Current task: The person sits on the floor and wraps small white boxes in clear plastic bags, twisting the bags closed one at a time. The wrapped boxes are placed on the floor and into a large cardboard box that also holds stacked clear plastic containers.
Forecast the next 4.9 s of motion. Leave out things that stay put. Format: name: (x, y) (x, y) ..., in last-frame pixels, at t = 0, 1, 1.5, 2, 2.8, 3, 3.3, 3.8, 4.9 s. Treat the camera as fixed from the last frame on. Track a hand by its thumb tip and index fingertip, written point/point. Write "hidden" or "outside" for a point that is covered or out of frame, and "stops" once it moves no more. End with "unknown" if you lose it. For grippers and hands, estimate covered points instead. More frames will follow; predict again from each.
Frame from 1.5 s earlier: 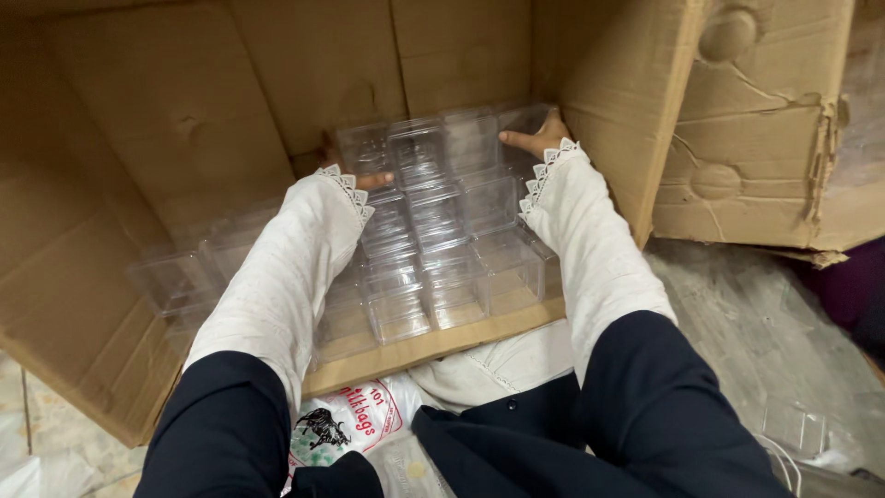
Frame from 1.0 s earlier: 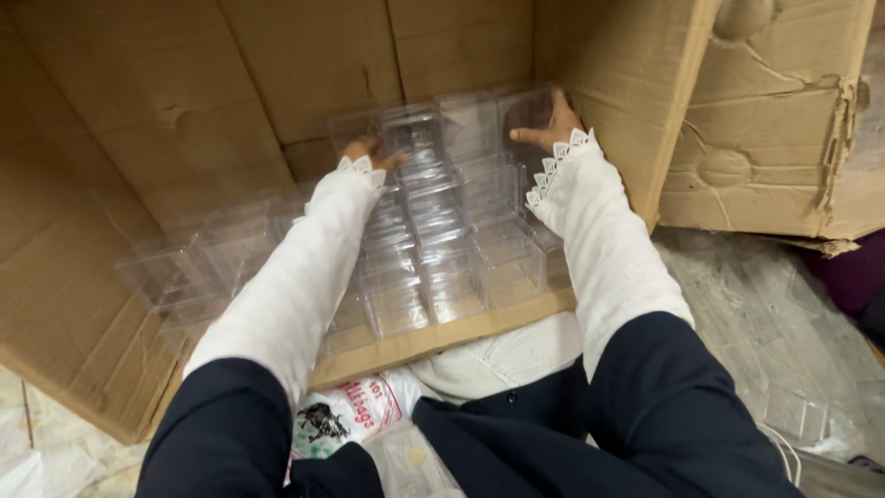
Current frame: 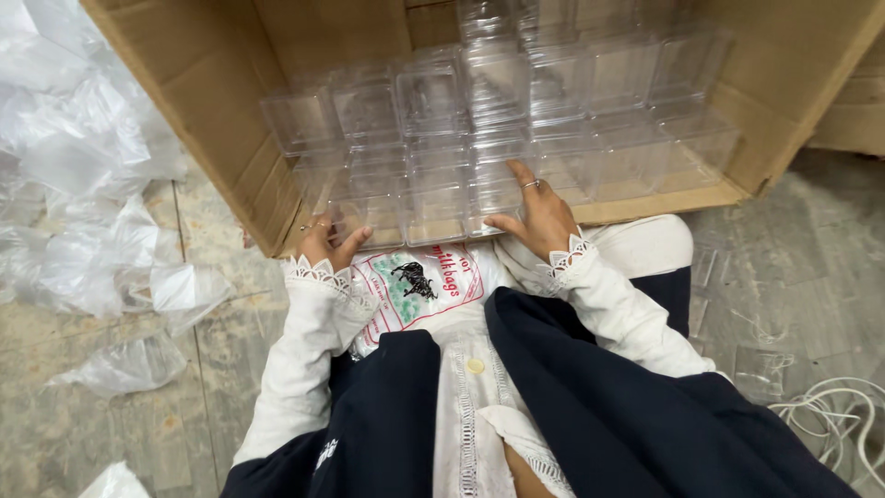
row of clear plastic containers: (422, 208) (408, 205) (391, 202) (379, 195) (379, 195) (379, 195) (379, 195) (379, 195) hidden
row of clear plastic containers: hidden hidden hidden (566, 8) (630, 84) (622, 186) (621, 183) (609, 173) (609, 159)
left hand: (367, 232)/(337, 211) (339, 226)/(294, 196) (345, 230)/(290, 196) (447, 58)/(442, 38) (510, 114)/(434, 32) (512, 199)/(476, 137) (513, 210)/(499, 170) (555, 232)/(577, 173) outside
right hand: (489, 222)/(515, 157) (495, 222)/(530, 156) (468, 224)/(498, 159) (634, 6)/outside (730, 106)/(823, 36) (704, 222)/(799, 155) (694, 196)/(779, 131) (671, 178)/(755, 116) (497, 266)/(501, 252)

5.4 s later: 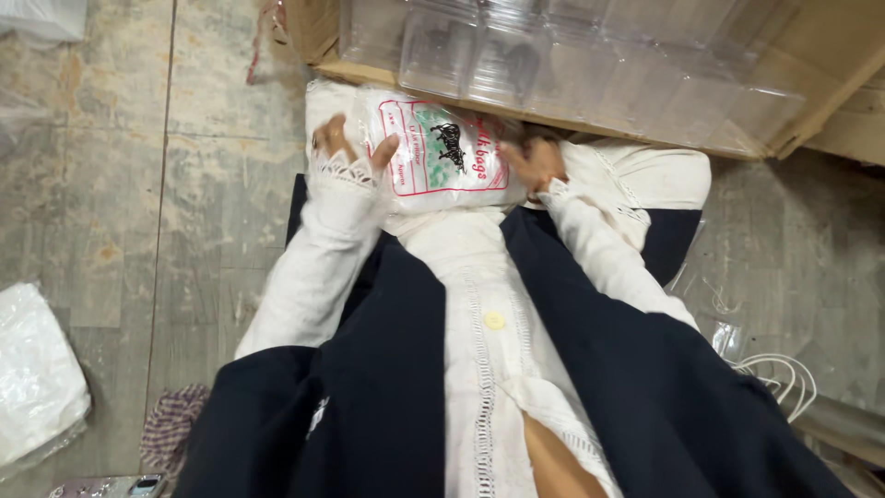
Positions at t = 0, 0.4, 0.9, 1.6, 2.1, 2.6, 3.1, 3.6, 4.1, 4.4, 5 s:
printed packet of milk bags: (442, 148) (453, 153) (350, 181) (358, 193) (363, 184) (366, 188) (363, 184) (371, 185) (454, 134) stops
bunch of clear plastic bags: hidden hidden hidden hidden hidden hidden (453, 152) (593, 126) (504, 142) (483, 124) (480, 115)
left hand: (396, 146)/(346, 114) (389, 138)/(369, 117) (282, 187)/(270, 194) (302, 196)/(300, 200) (300, 185)/(295, 182) (301, 190)/(296, 179) (303, 190)/(302, 180) (318, 196)/(307, 177) (501, 151)/(492, 97) (487, 123)/(492, 103) (457, 84)/(463, 87)
right hand: (498, 146)/(520, 143) (497, 130)/(526, 124) (454, 157)/(454, 156) (427, 162)/(434, 156) (436, 155)/(445, 153) (433, 160)/(440, 166) (485, 136)/(482, 145) (662, 88)/(648, 85) (513, 81)/(510, 69) (578, 127)/(533, 97) (538, 101)/(536, 75)

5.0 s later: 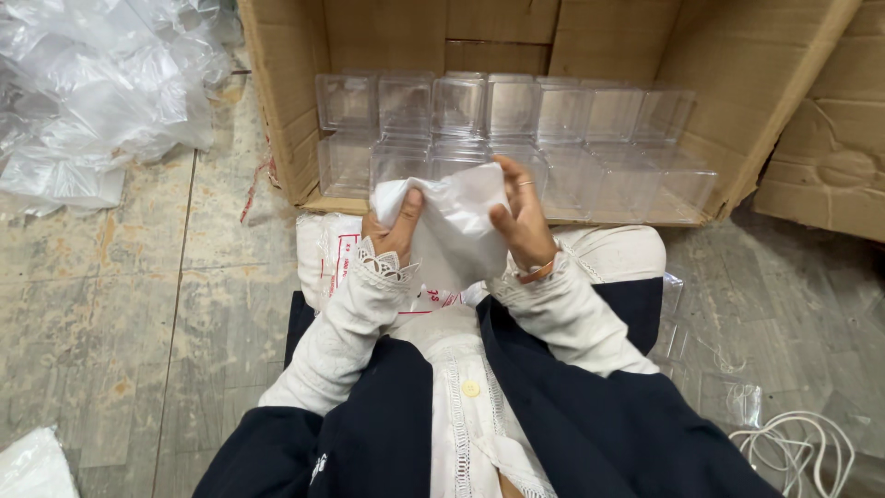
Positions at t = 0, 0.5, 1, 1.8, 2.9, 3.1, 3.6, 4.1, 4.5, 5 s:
bunch of clear plastic bags: (445, 221) (430, 238) (434, 250) (436, 233) (416, 268) (385, 304) (402, 244) (372, 300) (375, 327) (380, 321)
small box in clear bag: hidden hidden hidden hidden hidden hidden (394, 185) (362, 244) (354, 293) (352, 219)
left hand: (421, 200)/(429, 200) (407, 185)/(427, 210) (404, 189)/(423, 204) (435, 199)/(428, 193) (418, 222)/(412, 234) (365, 248)/(372, 258) (375, 150)/(372, 176) (320, 207)/(324, 200) (335, 295)/(331, 281) (346, 270)/(336, 253)
right hand: (490, 206)/(487, 184) (426, 187)/(432, 185) (424, 183)/(431, 190) (461, 199)/(454, 188) (446, 209)/(446, 222) (441, 233)/(439, 237) (436, 164)/(437, 161) (402, 202)/(404, 207) (388, 260)/(392, 263) (366, 226)/(363, 206)

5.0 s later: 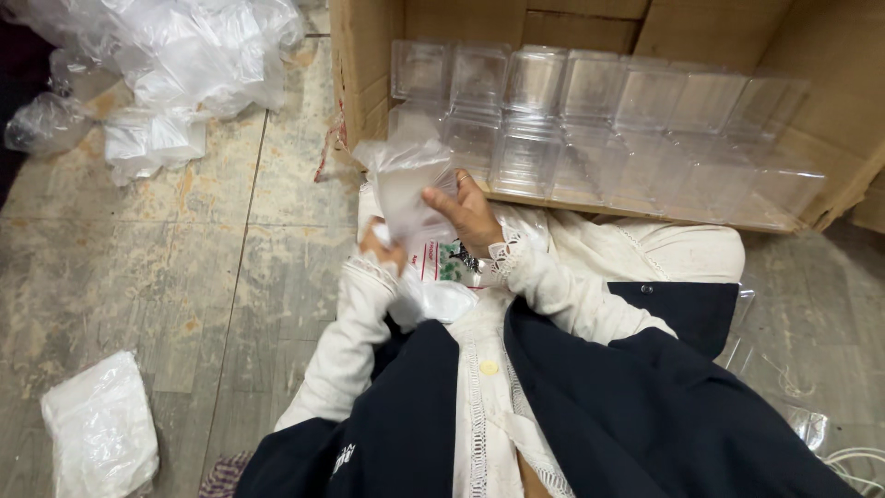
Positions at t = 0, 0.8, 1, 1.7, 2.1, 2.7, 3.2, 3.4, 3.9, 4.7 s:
bunch of clear plastic bags: (426, 293) (323, 275) (273, 180) (477, 229) (487, 258) (489, 227) (473, 238) (466, 250) (455, 300) (443, 281)
small box in clear bag: (412, 190) (289, 234) (257, 156) (245, 135) stops
small box in clear bag: hidden hidden hidden hidden hidden (509, 180) (494, 209) (453, 201) (420, 242) (423, 211)
left hand: (398, 239)/(390, 222) (290, 233)/(276, 236) (262, 142)/(250, 140) (477, 198)/(465, 194) (481, 215)/(491, 229) (488, 151)/(481, 142) (504, 209)/(496, 186) (458, 207)/(445, 178) (474, 257)/(452, 211) (420, 228)/(404, 172)
right hand: (426, 198)/(424, 177) (448, 241)/(449, 218) (448, 223)/(452, 198) (509, 189)/(504, 186) (537, 208)/(536, 229) (550, 163)/(551, 161) (539, 178)/(537, 196) (513, 181)/(506, 187) (441, 259)/(440, 194) (447, 247)/(454, 190)

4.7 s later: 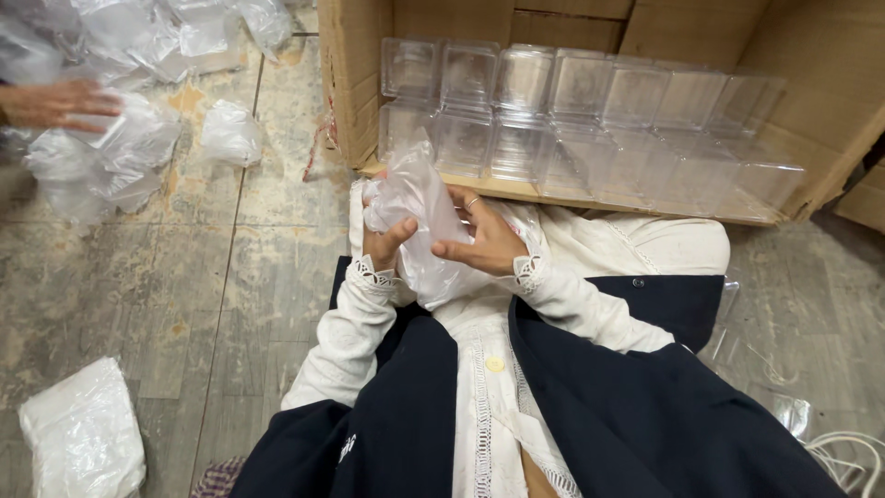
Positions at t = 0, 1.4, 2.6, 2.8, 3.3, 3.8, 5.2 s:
bunch of clear plastic bags: (436, 277) (432, 282) (408, 295) (374, 291) (418, 286) (412, 282) (467, 233)
small box in clear bag: (415, 208) (433, 225) (423, 238) (416, 232) (411, 232) (387, 206) (271, 166)
left hand: (411, 224)/(395, 170) (433, 246)/(422, 193) (395, 265)/(393, 261) (359, 242)/(344, 219) (421, 251)/(392, 188) (381, 229)/(358, 207) (470, 194)/(459, 194)
right hand: (439, 243)/(445, 187) (438, 260)/(455, 190) (424, 264)/(425, 218) (424, 252)/(427, 207) (435, 267)/(428, 206) (397, 244)/(401, 176) (509, 206)/(510, 186)

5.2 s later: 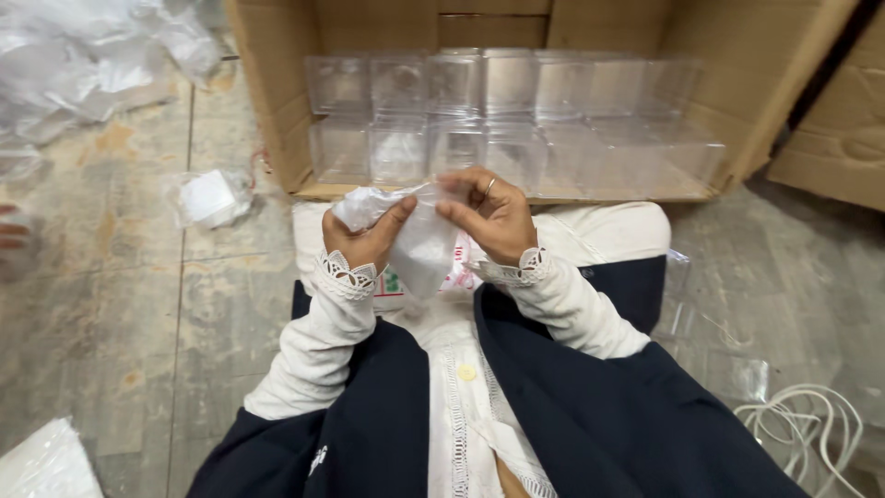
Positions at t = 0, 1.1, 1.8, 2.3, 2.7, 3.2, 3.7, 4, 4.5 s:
bunch of clear plastic bags: (412, 242) (450, 281) (469, 234) (443, 276) (243, 275) (209, 325) (400, 212) (435, 236) (451, 252)
small box in clear bag: hidden hidden (492, 177) (475, 224) (222, 213) (246, 237) stops
clear plastic container: hidden hidden hidden (570, 162) (570, 162) (517, 168) (473, 162) stops
left hand: (409, 204)/(399, 204) (441, 230)/(455, 237) (471, 174)/(468, 164) (446, 225)/(460, 217) (224, 249)/(216, 232) (255, 254)/(229, 240) (367, 179)/(359, 147) (430, 202)/(421, 196) (450, 205)/(440, 206)
right hand: (450, 210)/(449, 191) (513, 216)/(512, 222) (528, 163)/(525, 175) (499, 196)/(497, 187) (496, 195)/(528, 139) (513, 215)/(498, 145) (413, 224)/(413, 174) (466, 202)/(463, 191) (479, 193)/(475, 207)

